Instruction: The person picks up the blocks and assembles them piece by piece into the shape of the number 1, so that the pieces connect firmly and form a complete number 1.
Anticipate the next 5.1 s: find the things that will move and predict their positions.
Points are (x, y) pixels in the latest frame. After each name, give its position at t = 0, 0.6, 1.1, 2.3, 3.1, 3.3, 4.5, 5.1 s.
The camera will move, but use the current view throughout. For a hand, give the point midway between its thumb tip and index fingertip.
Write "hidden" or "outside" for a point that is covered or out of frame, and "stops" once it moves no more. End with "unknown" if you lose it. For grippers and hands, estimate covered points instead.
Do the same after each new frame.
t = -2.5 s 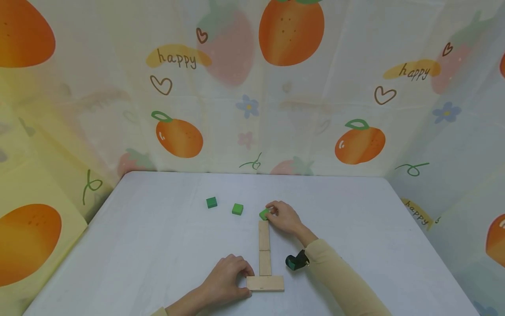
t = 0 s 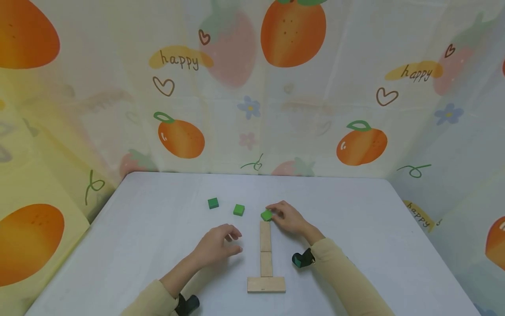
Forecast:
light green square block: (239, 210) (239, 210) (239, 210) (239, 209) (240, 209) (242, 210) (257, 216) (257, 217)
left hand: (237, 242) (231, 218) (232, 211) (234, 209) (234, 209) (236, 210) (251, 217) (251, 218)

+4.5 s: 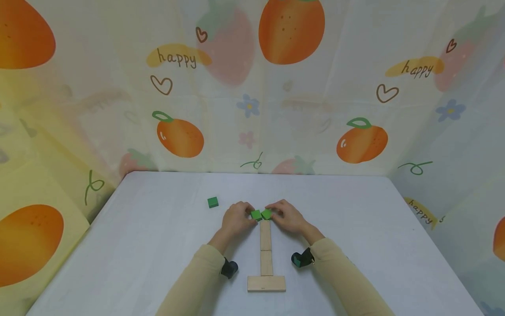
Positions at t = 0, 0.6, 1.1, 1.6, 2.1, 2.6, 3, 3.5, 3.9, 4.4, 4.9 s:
left hand: (251, 216) (251, 217) (251, 217) (251, 217) (251, 217) (248, 214) (238, 205) (216, 197) (209, 197) (207, 201) (207, 201)

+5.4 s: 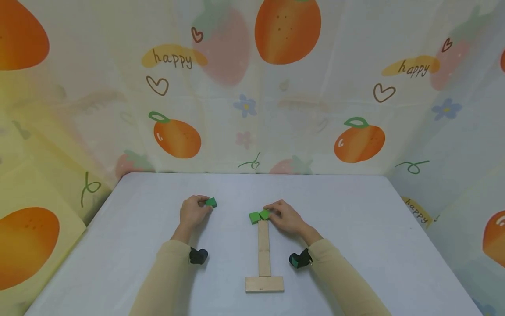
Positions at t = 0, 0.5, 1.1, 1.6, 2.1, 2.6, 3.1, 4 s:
dark green square block: (211, 203) (212, 204) (222, 209) (235, 217) (243, 219) (246, 221) stops
left hand: (205, 202) (207, 203) (217, 209) (230, 216) (237, 220) (240, 222) stops

